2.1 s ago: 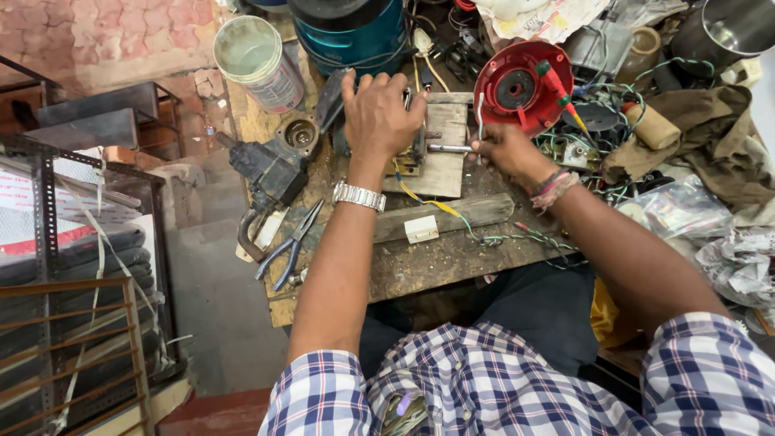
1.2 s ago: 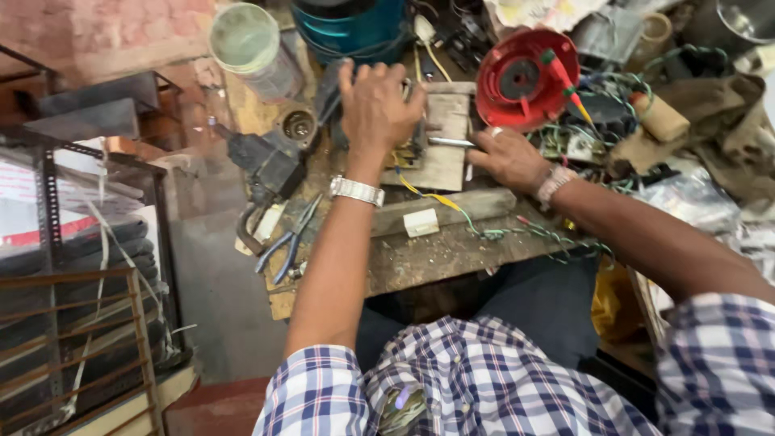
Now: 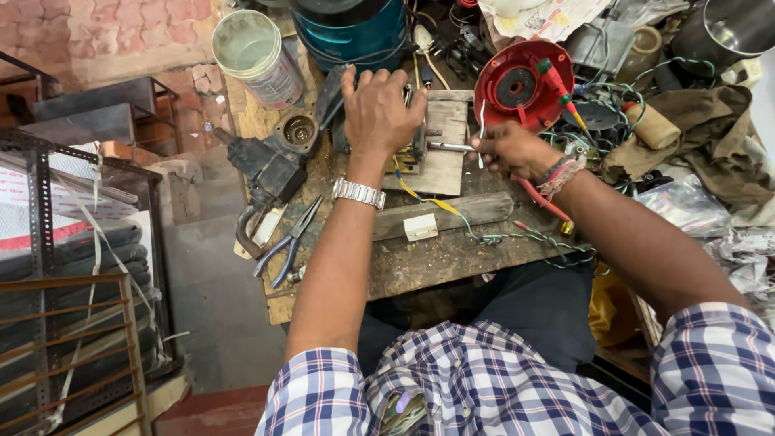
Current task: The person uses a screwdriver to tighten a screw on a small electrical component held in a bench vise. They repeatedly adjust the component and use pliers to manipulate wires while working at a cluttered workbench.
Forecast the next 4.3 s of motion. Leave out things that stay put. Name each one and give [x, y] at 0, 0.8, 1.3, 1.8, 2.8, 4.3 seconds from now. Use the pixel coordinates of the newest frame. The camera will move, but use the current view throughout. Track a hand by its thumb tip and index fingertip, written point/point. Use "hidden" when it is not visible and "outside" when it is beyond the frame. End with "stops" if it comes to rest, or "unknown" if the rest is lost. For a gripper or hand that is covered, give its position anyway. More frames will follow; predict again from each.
right hand: [472, 144]/[471, 149] [469, 154]/[470, 140] [491, 165]/[481, 156] [469, 147]/[469, 151] [483, 170]/[470, 161] [476, 161]/[473, 152]

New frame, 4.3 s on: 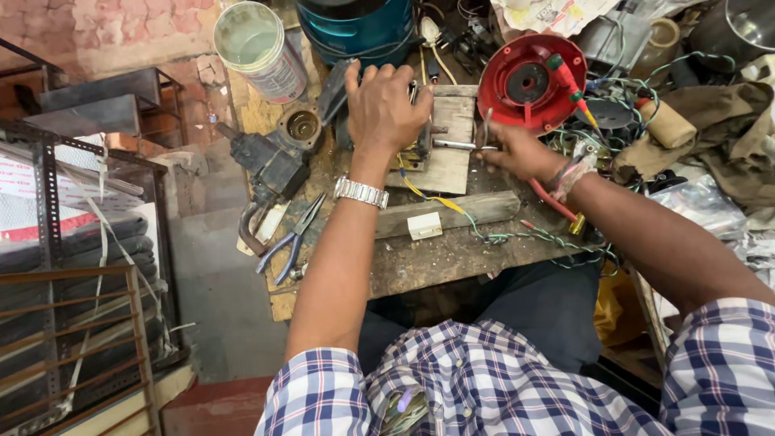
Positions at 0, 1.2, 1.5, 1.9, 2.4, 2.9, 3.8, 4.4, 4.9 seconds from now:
right hand: [482, 158]/[479, 149] [488, 149]/[485, 143] [479, 141]/[477, 146] [475, 142]/[475, 148] [472, 153]/[479, 145] [487, 169]/[479, 162] [475, 139]/[474, 142] [475, 137]/[474, 145] [470, 148]/[471, 144]

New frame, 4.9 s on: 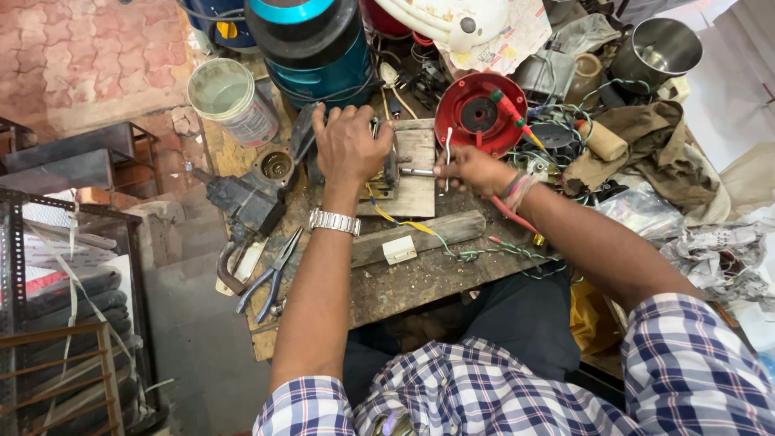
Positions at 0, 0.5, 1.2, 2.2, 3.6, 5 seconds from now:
right hand: [436, 174]/[437, 170] [456, 182]/[445, 174] [439, 166]/[438, 170] [455, 189]/[442, 183] [446, 163]/[447, 170] [440, 167]/[440, 168]

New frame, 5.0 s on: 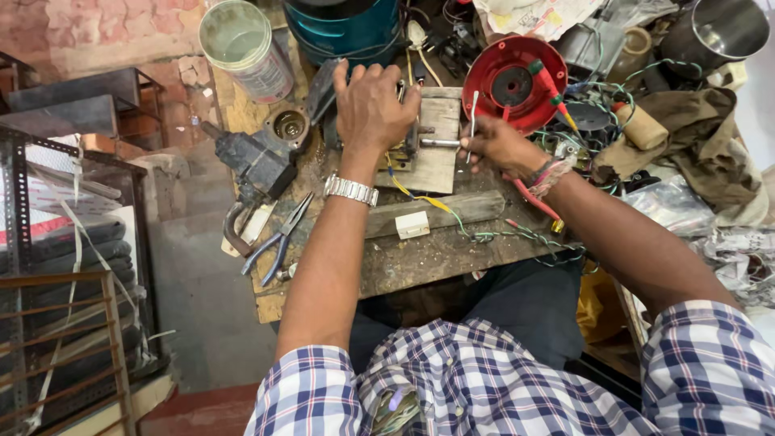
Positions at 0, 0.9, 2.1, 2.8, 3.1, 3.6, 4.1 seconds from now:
metal T-handle socket wrench: [452, 144] [470, 147] [457, 147] [452, 141] [459, 141] [455, 143] [452, 144]
right hand: [465, 143]/[465, 145] [491, 170]/[476, 163] [467, 139]/[463, 145] [464, 151]/[459, 147] [470, 143]/[467, 142] [466, 139]/[468, 149] [459, 141]/[457, 142]

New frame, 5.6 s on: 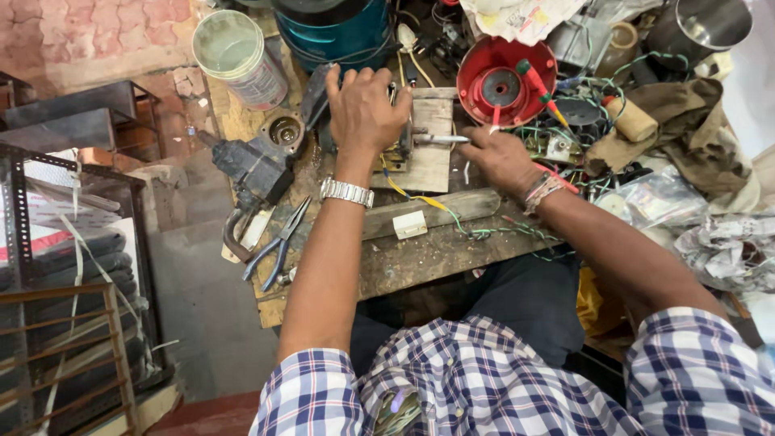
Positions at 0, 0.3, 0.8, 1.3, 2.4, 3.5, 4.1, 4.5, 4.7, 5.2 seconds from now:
metal T-handle socket wrench: [451, 138] [464, 140] [447, 143] [446, 146] [446, 144] [447, 144] [447, 146] [447, 143] [461, 151] [447, 148]
right hand: [475, 160]/[462, 151] [475, 146]/[475, 139] [459, 137]/[454, 143] [454, 144]/[456, 141] [469, 163]/[456, 154] [457, 137]/[457, 145] [456, 157]/[461, 145] [470, 170]/[464, 164] [477, 164]/[472, 155] [456, 146]/[455, 146]

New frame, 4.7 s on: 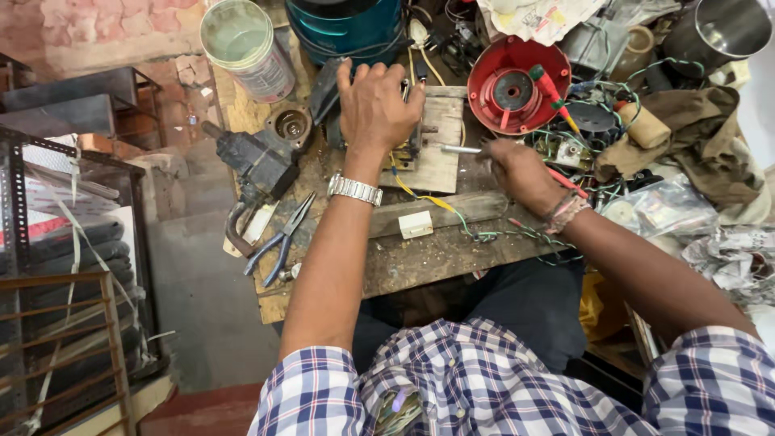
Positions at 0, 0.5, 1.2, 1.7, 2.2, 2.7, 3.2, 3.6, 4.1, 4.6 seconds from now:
metal T-handle socket wrench: [471, 150] [457, 147] [457, 148] [455, 143] [454, 146] [456, 147] [464, 147] [455, 146] stops
right hand: [487, 164]/[483, 155] [466, 145]/[466, 145] [464, 143]/[462, 148] [460, 143]/[458, 142] [476, 166]/[469, 159] [479, 164]/[464, 158] [473, 150]/[473, 148] [466, 140]/[466, 147] stops

